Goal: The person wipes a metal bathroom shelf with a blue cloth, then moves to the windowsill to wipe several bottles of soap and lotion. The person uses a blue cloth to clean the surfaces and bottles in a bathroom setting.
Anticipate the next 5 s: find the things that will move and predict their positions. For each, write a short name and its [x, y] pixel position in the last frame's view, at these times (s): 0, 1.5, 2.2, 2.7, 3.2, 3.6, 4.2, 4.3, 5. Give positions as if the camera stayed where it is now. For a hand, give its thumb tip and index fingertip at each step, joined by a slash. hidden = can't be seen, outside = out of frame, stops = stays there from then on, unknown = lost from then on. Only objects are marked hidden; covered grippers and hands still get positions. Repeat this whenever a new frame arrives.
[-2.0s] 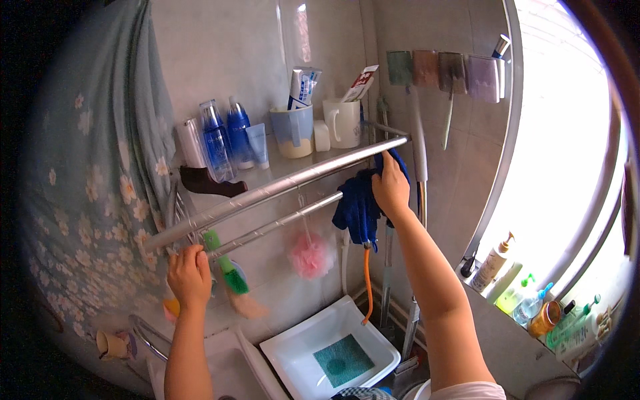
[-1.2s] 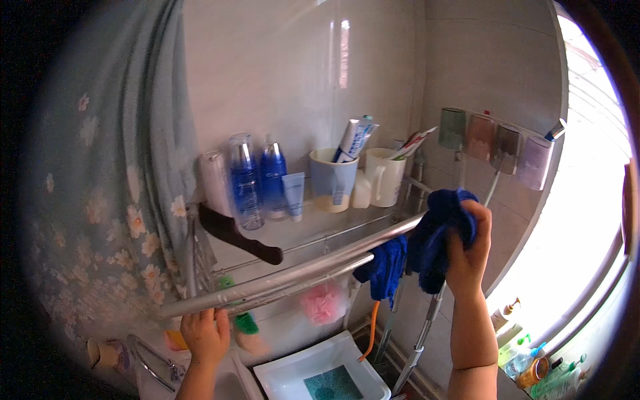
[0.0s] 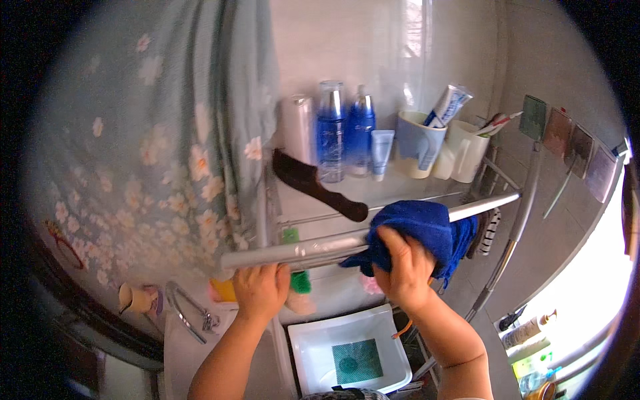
blue cleaning cloth: [410, 232] [362, 316] [288, 360] [331, 333] [300, 269] [272, 275] [402, 244] [415, 241] [258, 269]
left hand: [282, 268]/[276, 260] [302, 317]/[290, 288] [271, 332]/[292, 333] [309, 347]/[313, 322] [297, 337]/[305, 322] [275, 328]/[274, 307] [301, 322]/[303, 305] [298, 324]/[304, 311] [261, 313]/[262, 297]
right hand: [375, 258]/[374, 227] [372, 302]/[365, 281] [311, 381]/[295, 364] [354, 330]/[343, 307] [324, 282]/[304, 254] [297, 285]/[269, 262] [415, 256]/[412, 223] [419, 252]/[423, 221] [275, 283]/[258, 257]

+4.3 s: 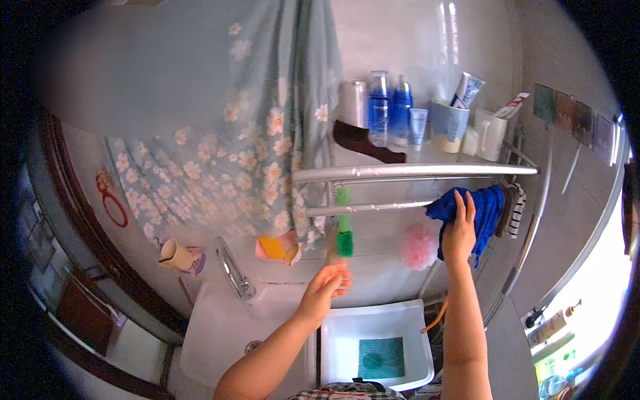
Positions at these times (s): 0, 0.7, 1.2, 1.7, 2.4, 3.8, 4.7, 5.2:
blue cleaning cloth: [448, 212] [311, 218] [410, 208] [426, 209] [329, 220] [323, 218] [445, 222] [354, 223]
left hand: [339, 275]/[345, 267] [306, 262]/[308, 251] [406, 251]/[410, 240] [414, 254]/[417, 245] [346, 254]/[349, 252] [340, 262]/[345, 271] [425, 251]/[421, 259] [339, 251]/[346, 260]
right hand: [452, 225]/[455, 192] [323, 235]/[313, 205] [418, 227]/[417, 197] [428, 225]/[435, 195] [344, 238]/[330, 207] [338, 237]/[329, 204] [456, 217]/[458, 192] [368, 232]/[363, 203]

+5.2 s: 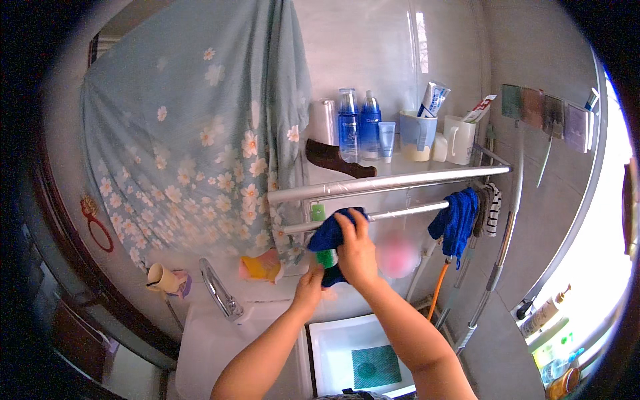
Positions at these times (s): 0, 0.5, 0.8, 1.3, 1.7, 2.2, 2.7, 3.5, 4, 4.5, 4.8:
blue cleaning cloth: [333, 237] [273, 223] [327, 202] [446, 194] [394, 198] [279, 217] [383, 209] [321, 317] [340, 360] [359, 364] [351, 371]
left hand: [321, 265]/[329, 273] [288, 243]/[293, 233] [342, 227]/[336, 212] [433, 220]/[431, 212] [380, 227]/[381, 222] [284, 246]/[296, 244] [374, 251]/[376, 245] [311, 340]/[295, 318] [303, 347]/[311, 346] [353, 373]/[351, 356] [341, 364]/[345, 360]
right hand: [347, 244]/[340, 217] [293, 229]/[274, 202] [353, 208]/[336, 180] [462, 193]/[460, 164] [414, 199]/[408, 169] [296, 213]/[282, 190] [406, 210]/[400, 174] [340, 300]/[311, 300] [359, 344]/[336, 351] [371, 356]/[358, 353] [359, 371]/[363, 354]

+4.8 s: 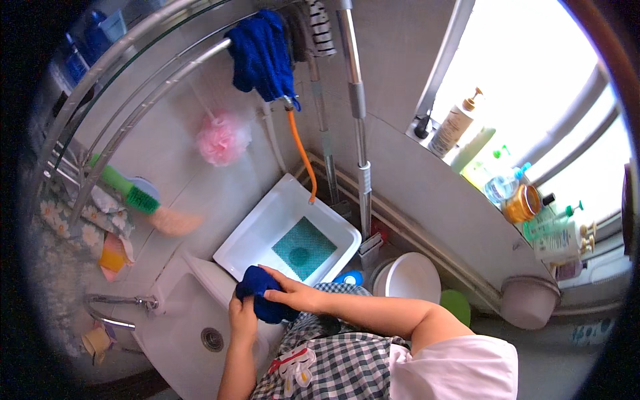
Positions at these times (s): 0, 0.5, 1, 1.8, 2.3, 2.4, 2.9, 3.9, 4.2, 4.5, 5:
blue cleaning cloth: [263, 293] [245, 309] [289, 325] [430, 313] [461, 304] [467, 300] [473, 272] [500, 225] [489, 215] [486, 236] [489, 217]
clear soap bottle with blue pump: [503, 187] [503, 187] [503, 187] [503, 187] [503, 187] [503, 187] [505, 185] [478, 219] [477, 215] [487, 238] [478, 212]
left hand: [249, 290]/[251, 282] [233, 307]/[237, 299] [276, 321]/[279, 309] [429, 323]/[428, 314] [465, 264]/[464, 253] [476, 241]/[473, 230] [510, 189]/[502, 166] [475, 208]/[475, 194] [475, 217]/[479, 201] [481, 228]/[484, 213] [478, 215]/[479, 199]
right hand: [264, 292]/[260, 267] [247, 334]/[249, 296] [287, 340]/[306, 313] [419, 328]/[429, 306] [463, 309]/[462, 301] [470, 304]/[468, 296] [481, 276]/[476, 268] [497, 239]/[506, 224] [487, 234]/[497, 212] [487, 227]/[480, 222] [488, 236]/[499, 221]

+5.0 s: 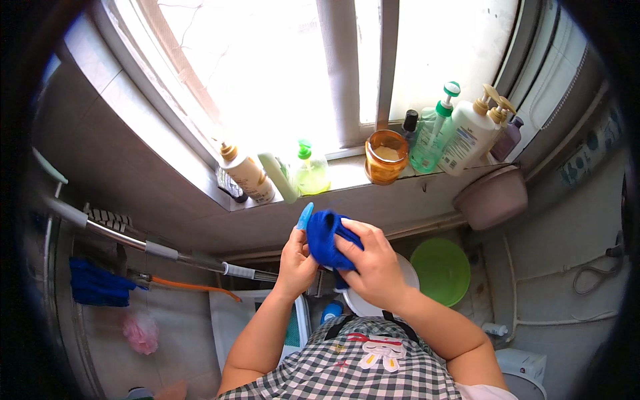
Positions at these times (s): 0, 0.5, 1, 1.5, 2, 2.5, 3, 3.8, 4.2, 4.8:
blue cleaning cloth: [331, 242] [371, 260] [381, 276] [368, 216] [337, 259] [362, 238] [354, 233] [366, 256] [348, 235] [369, 270]
clear soap bottle with blue pump: [318, 245] [337, 246] [348, 259] [340, 252] [331, 227] [340, 256] [327, 247] [340, 256] [328, 243] [343, 234]
left hand: [324, 244]/[316, 222] [317, 241]/[311, 225] [333, 262]/[339, 223] [333, 240]/[335, 222] [307, 219]/[311, 209] [338, 250]/[329, 231] [327, 238]/[316, 223] [329, 244]/[317, 224] [332, 237]/[323, 221] [329, 222]/[317, 205]
right hand: [346, 258]/[346, 233] [378, 234]/[358, 236] [373, 230]/[344, 249] [369, 227]/[368, 220] [342, 280]/[336, 272] [362, 225]/[351, 227] [354, 248]/[357, 231] [369, 233]/[353, 240] [342, 258]/[351, 229] [370, 252]/[365, 247]

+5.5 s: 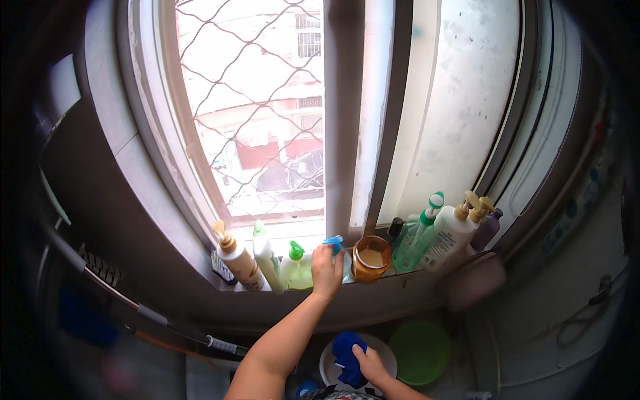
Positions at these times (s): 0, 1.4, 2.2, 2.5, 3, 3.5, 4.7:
blue cleaning cloth: [349, 359] [370, 317] [369, 324] [386, 324] [411, 313] [399, 290] [385, 298]
amber jar: [371, 259] [367, 276] [355, 292] [349, 296] [368, 272] [365, 262] [369, 265]
round gold jar lid: hidden hidden [375, 288] [390, 292] [422, 276] [382, 251] [371, 251]
left hand: [343, 253]/[338, 241] [361, 298]/[360, 288] [344, 297]/[335, 278] [339, 305]/[336, 288] [364, 280]/[353, 270] [367, 271]/[351, 264] [357, 289]/[360, 278]
right hand: [354, 347]/[348, 349] [383, 283]/[366, 286] [381, 292]/[375, 294] [406, 297]/[398, 298] [431, 288]/[431, 282] [390, 270]/[394, 254] [405, 268]/[406, 258]

